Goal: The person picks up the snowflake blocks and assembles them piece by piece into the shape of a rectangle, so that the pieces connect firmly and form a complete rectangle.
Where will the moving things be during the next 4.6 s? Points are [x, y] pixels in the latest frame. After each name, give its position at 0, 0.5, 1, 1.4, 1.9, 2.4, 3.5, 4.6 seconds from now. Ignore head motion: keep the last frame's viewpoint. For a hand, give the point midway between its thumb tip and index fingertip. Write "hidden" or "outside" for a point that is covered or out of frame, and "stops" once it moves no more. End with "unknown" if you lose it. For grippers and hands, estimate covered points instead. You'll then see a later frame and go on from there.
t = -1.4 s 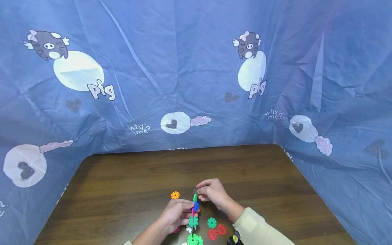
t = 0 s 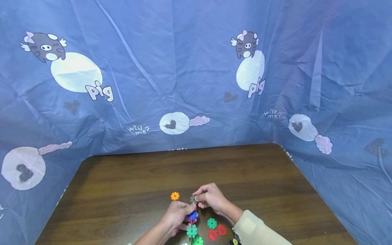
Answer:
dark green snowflake block: [212, 223] [212, 223] [212, 223] [212, 223] [212, 223] [211, 221] [209, 216] [200, 193]
left hand: [196, 204] [195, 204] [195, 200] [191, 194] stops
right hand: [192, 194] [192, 195] [191, 191] [190, 192] [199, 204] [209, 215] [209, 210] [198, 190]

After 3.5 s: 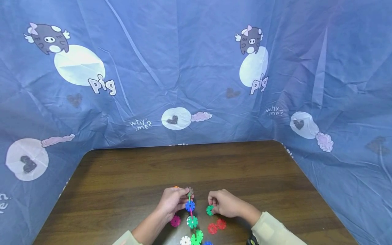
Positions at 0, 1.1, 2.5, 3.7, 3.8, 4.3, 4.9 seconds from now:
dark green snowflake block: [210, 210] [201, 188] [195, 191] [196, 191] stops
orange snowflake block: [231, 212] [231, 212] [231, 212] [214, 192] [211, 191] [206, 191] [204, 193]
right hand: [209, 205] [199, 186] [211, 193] [212, 190] [208, 188] [204, 187] [202, 189]

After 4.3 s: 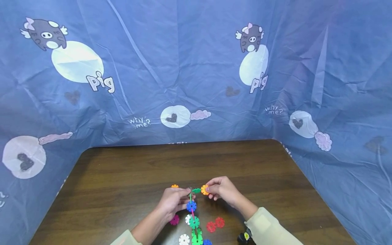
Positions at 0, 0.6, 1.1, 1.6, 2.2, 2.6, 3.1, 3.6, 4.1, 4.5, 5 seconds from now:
multicolored snowflake block assembly: [193, 214] [193, 215] [191, 214] [184, 212] [185, 213] [184, 213] [184, 212] [186, 214] stops
gray-brown snowflake block: [190, 193] [191, 193] [188, 192] [181, 190] [182, 191] [181, 191] [182, 191] [184, 192] stops
dark green snowflake block: [197, 191] [196, 192] [193, 191] [186, 189] [187, 190] [186, 189] [187, 190] [189, 191] stops
orange snowflake block: [205, 190] [204, 191] [200, 190] [193, 188] [194, 189] [194, 189] [194, 189] [197, 190] stops
red snowflake block: [211, 227] [211, 227] [211, 227] [211, 227] [208, 230] [208, 230] [207, 205] [205, 189] stops
left hand: [191, 188] [191, 188] [189, 187] [182, 186] [183, 186] [182, 186] [182, 186] [185, 188] stops
right hand: [203, 185] [201, 187] [203, 196] [208, 220] [208, 224] [206, 225] [203, 203] [203, 186] [202, 187] [201, 187] [205, 183]

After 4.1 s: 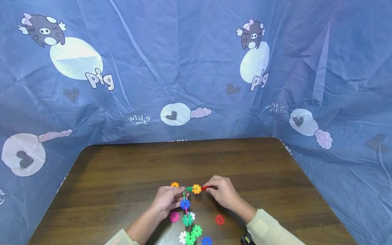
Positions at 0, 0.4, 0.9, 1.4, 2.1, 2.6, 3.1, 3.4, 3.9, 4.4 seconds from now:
blue snowflake block: [207, 241] [207, 241] [207, 241] [207, 241] [211, 195] [211, 184] stops
right hand: [202, 185] [201, 185] [205, 181] [203, 235] [207, 193] [208, 180] [209, 182] [209, 182] [209, 183] [208, 180]

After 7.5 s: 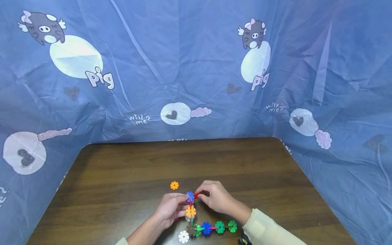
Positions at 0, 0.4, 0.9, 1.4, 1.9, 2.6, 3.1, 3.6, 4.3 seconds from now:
multicolored snowflake block assembly: [198, 223] [199, 223] [194, 219] [190, 222] [191, 220] [191, 219] [192, 219] [193, 218] [187, 217]
gray-brown snowflake block: [191, 231] [192, 231] [187, 227] [183, 230] [185, 229] [185, 227] [186, 228] [186, 226] [180, 225]
dark green snowflake block: [192, 222] [192, 222] [187, 219] [183, 222] [185, 221] [185, 219] [186, 220] [186, 218] [180, 217]
orange snowflake block: [190, 212] [192, 212] [186, 210] [182, 212] [183, 210] [184, 210] [184, 210] [185, 208] [179, 208]
red snowflake block: [190, 204] [192, 205] [185, 202] [181, 204] [183, 203] [183, 202] [184, 203] [185, 200] [179, 201]
blue snowflake block: [190, 197] [191, 198] [184, 196] [180, 197] [182, 196] [182, 195] [183, 196] [184, 193] [178, 194]
red snowflake block: [197, 195] [197, 196] [191, 194] [187, 195] [188, 194] [189, 194] [189, 194] [189, 192] [184, 192]
white snowflake block: [188, 218] [188, 218] [188, 218] [190, 217] [196, 208] [198, 194] [196, 193] [196, 191] [190, 191]
left hand: [189, 193] [190, 193] [184, 192] [180, 193] [182, 192] [182, 192] [183, 192] [184, 189] [177, 191]
right hand: [195, 192] [194, 193] [198, 186] [189, 211] [195, 201] [195, 188] [194, 188] [194, 186] [194, 197]

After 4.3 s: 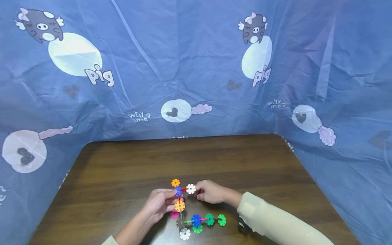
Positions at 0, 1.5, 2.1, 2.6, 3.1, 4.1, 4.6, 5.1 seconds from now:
multicolored snowflake block assembly: [188, 215] [189, 216] [191, 217] [192, 216] [192, 218] [193, 206] [193, 205] [192, 211]
gray-brown snowflake block: [181, 223] [182, 224] [184, 225] [185, 224] [185, 225] [188, 213] [189, 213] [187, 220]
dark green snowflake block: [181, 215] [182, 217] [184, 218] [185, 216] [185, 218] [186, 206] [187, 206] [186, 211]
orange snowflake block: [179, 206] [181, 207] [183, 207] [184, 207] [185, 208] [184, 199] [185, 198] [184, 203]
red snowflake block: [179, 199] [181, 200] [183, 201] [184, 200] [185, 202] [183, 192] [184, 192] [183, 196]
dark brown snowflake block: [198, 193] [204, 188] [203, 190] [203, 191] [204, 193] [200, 181] [201, 181] [201, 186]
light green snowflake block: [197, 228] [197, 228] [197, 228] [197, 228] [197, 228] [197, 232] [202, 235] [211, 196]
right hand: [195, 195] [201, 187] [200, 188] [199, 190] [200, 192] [195, 226] [202, 231] [209, 197]

